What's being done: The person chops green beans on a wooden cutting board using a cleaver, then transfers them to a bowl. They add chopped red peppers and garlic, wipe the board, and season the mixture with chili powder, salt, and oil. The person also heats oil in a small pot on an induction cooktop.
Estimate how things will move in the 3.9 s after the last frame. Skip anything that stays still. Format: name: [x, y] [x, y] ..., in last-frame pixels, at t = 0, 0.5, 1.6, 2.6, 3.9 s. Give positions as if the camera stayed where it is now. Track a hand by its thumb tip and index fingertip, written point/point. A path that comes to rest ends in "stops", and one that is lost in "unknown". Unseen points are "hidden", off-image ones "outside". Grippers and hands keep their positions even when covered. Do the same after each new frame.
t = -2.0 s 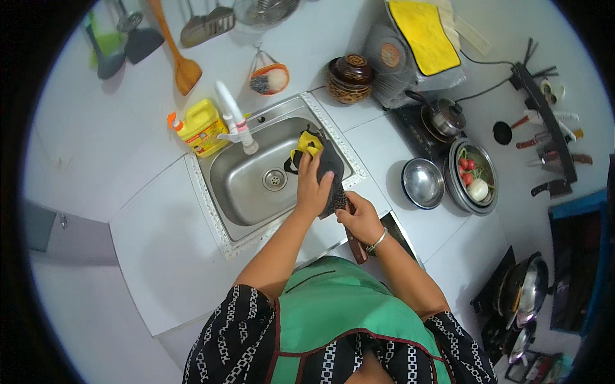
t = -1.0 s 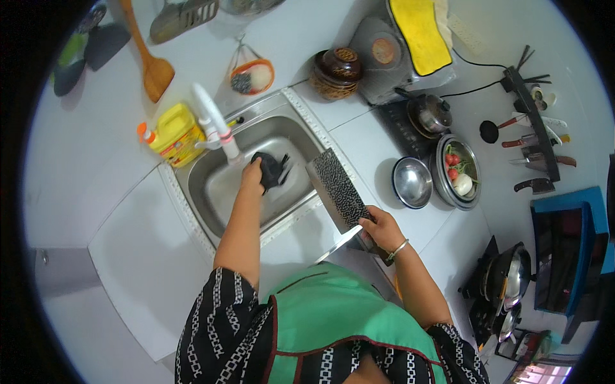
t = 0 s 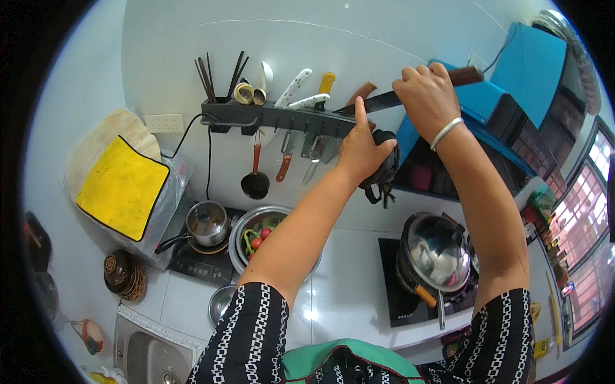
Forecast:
cleaver with wooden handle: [399, 97] [379, 102] [378, 151] hidden hidden
dark grey and yellow cloth: [383, 160] [363, 149] [413, 265] outside [512, 381]
empty blue and white dish: hidden hidden hidden [542, 360] [522, 363]
left hand: [391, 143]/[354, 99] [373, 140]/[344, 101] [405, 240]/[415, 236] [512, 380]/[514, 379] [516, 365]/[514, 364]
right hand: [409, 92]/[404, 93] [398, 93]/[390, 94] [407, 286]/[431, 263] outside [510, 375]/[514, 370]

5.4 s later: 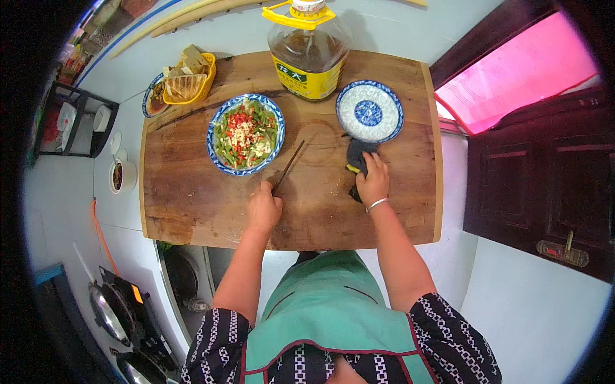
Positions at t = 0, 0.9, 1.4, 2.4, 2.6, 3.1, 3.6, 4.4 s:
dark grey and yellow cloth: [360, 161] [317, 151] [281, 94] [265, 171] [240, 149] [233, 113] [179, 129] [221, 183]
pair of dark chopsticks: [286, 171] [234, 177] [217, 182] [205, 161] [181, 129] [176, 124] [143, 158] hidden
blue and white bowl of green beans: [246, 133] [246, 135] [240, 138] [275, 115] stops
left hand: [273, 198]/[269, 188] [248, 170]/[247, 173] [234, 180]/[232, 182] [215, 156]/[218, 153] [187, 120]/[192, 117] [184, 123]/[193, 118] [151, 155]/[156, 150] [214, 193]/[213, 179]
right hand: [361, 174]/[366, 153] [323, 179]/[327, 151] [285, 107]/[287, 88] [258, 197]/[260, 173] [236, 169]/[237, 144] [224, 127]/[226, 105] [183, 144]/[171, 135] [237, 197]/[221, 191]

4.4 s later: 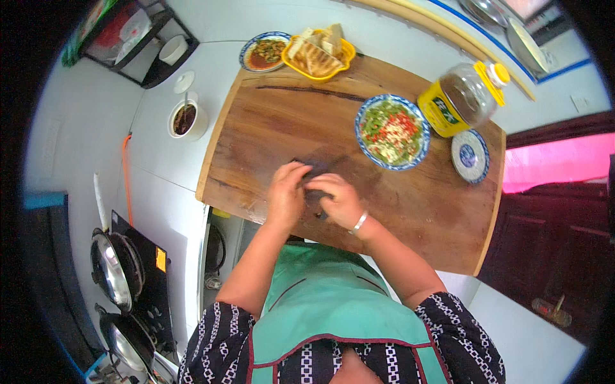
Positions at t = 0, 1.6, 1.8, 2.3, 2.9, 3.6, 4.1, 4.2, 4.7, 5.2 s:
dark grey and yellow cloth: [313, 178] [374, 221] [386, 218] [390, 203] [390, 203] [390, 203] [372, 197] [366, 200] [398, 241] [391, 278]
pair of dark chopsticks: hidden [390, 219] [355, 218] [338, 186] [332, 194] stops
pink trash bin with liner: hidden hidden hidden hidden hidden [375, 262] [381, 273] [382, 275] [380, 282] [368, 288]
left hand: [302, 185]/[308, 170] [367, 240]/[371, 233] [367, 225]/[371, 218] [340, 216]/[335, 203] [376, 237]/[378, 235] [367, 276]/[365, 274] [366, 290]/[364, 289] [366, 292]/[365, 290] [365, 291]/[362, 293] [346, 301]/[344, 300]
right hand: [326, 198]/[311, 186] [382, 225]/[375, 230] [396, 211]/[384, 205] [401, 266]/[395, 264] [393, 238]/[390, 238] [385, 284]/[384, 284] [375, 197]/[366, 188] [381, 192]/[373, 185] [395, 248]/[389, 244] [401, 271]/[397, 261]

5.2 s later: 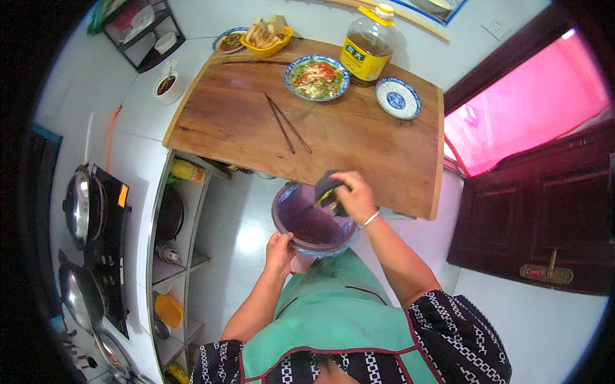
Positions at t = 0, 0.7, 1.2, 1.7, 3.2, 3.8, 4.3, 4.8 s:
dark grey and yellow cloth: [332, 192] [346, 146] [346, 146] [299, 183] [185, 115] [190, 162] [180, 172] [151, 155]
pair of dark chopsticks: [286, 123] [244, 136] [375, 124] [395, 129] stops
pink trash bin with liner: [313, 219] [298, 207] [315, 207] [299, 213] [201, 179] [197, 189] [194, 195] [187, 215]
left hand: [290, 233]/[289, 233] [286, 226]/[283, 227] [294, 221]/[292, 221] [280, 224]/[277, 225] [187, 200]/[185, 200] [184, 211]/[182, 213] [185, 218]/[186, 218] [183, 241]/[185, 240]
right hand: [341, 186]/[336, 175] [258, 139]/[259, 139] [375, 138]/[377, 123] [314, 190]/[309, 176] [191, 122]/[185, 120] [209, 159]/[197, 156] [191, 166]/[183, 158] [147, 159]/[141, 150]

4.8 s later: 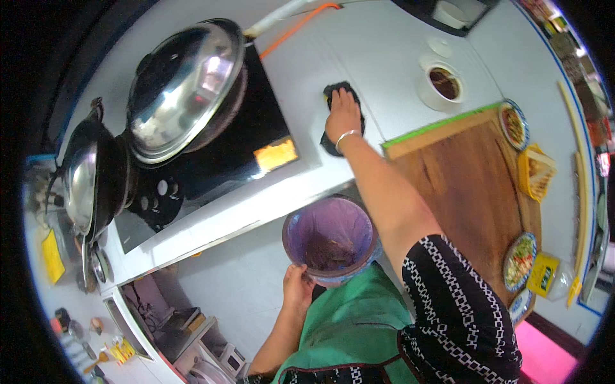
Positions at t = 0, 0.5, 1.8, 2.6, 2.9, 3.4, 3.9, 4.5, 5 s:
dark grey and yellow cloth: [342, 117] [316, 239] [413, 361] [499, 335] stops
blue and white bowl of green beans: [520, 261] [520, 261] [520, 261] [520, 261] [503, 250] [493, 251] stops
pink trash bin with liner: [330, 240] [313, 245] hidden hidden hidden hidden hidden hidden hidden
large clear jar of chili powder: hidden hidden hidden [585, 90] [585, 90] [585, 90] [591, 99] hidden [533, 202]
left hand: [303, 265]/[303, 262] [290, 267]/[288, 264] [388, 327]/[387, 326] [473, 274]/[473, 271] [480, 249]/[481, 247] [565, 121]/[563, 120] [582, 93]/[580, 97] [584, 103]/[578, 96] [542, 178]/[534, 189]
right hand: [333, 113]/[334, 92] [324, 234]/[310, 231] [411, 360]/[417, 349] [502, 274]/[504, 268] [486, 269]/[488, 261] [588, 196]/[592, 191] unknown

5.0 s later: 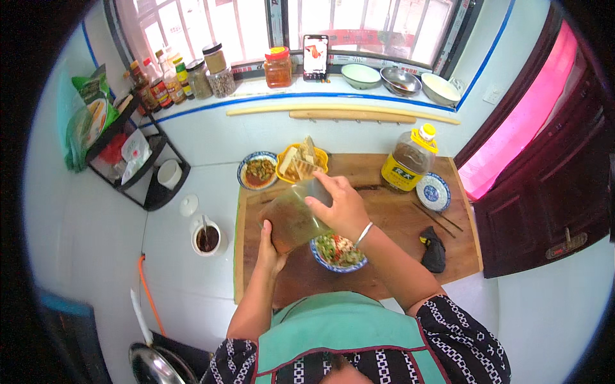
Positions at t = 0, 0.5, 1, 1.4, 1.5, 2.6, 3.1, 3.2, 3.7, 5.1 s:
large clear jar of chili powder: [296, 216] [322, 245] [311, 248] [320, 251] [313, 249] [311, 259] [310, 259] [311, 258] [307, 259] [292, 263]
dark round jar lid: [322, 194] [355, 243] [341, 256] [352, 255] [369, 239] [400, 268] stops
small metal spoon: hidden hidden hidden hidden hidden [345, 244] [344, 253] [348, 246] [356, 243] [368, 227]
left hand: [265, 221]/[286, 211] [291, 250]/[313, 240] [278, 250]/[300, 242] [283, 253]/[306, 246] [283, 254]/[306, 247] [282, 258]/[305, 251] [284, 259]/[305, 252] [284, 259]/[305, 252] [280, 262]/[299, 256] [268, 270]/[285, 265]
right hand: [308, 205]/[316, 176] [352, 259]/[352, 217] [340, 273]/[335, 222] [357, 268]/[341, 231] [375, 250]/[366, 215] [353, 248]/[351, 244] [350, 255]/[346, 247] [352, 250]/[350, 243] [366, 239]/[360, 236] [381, 223]/[379, 220]

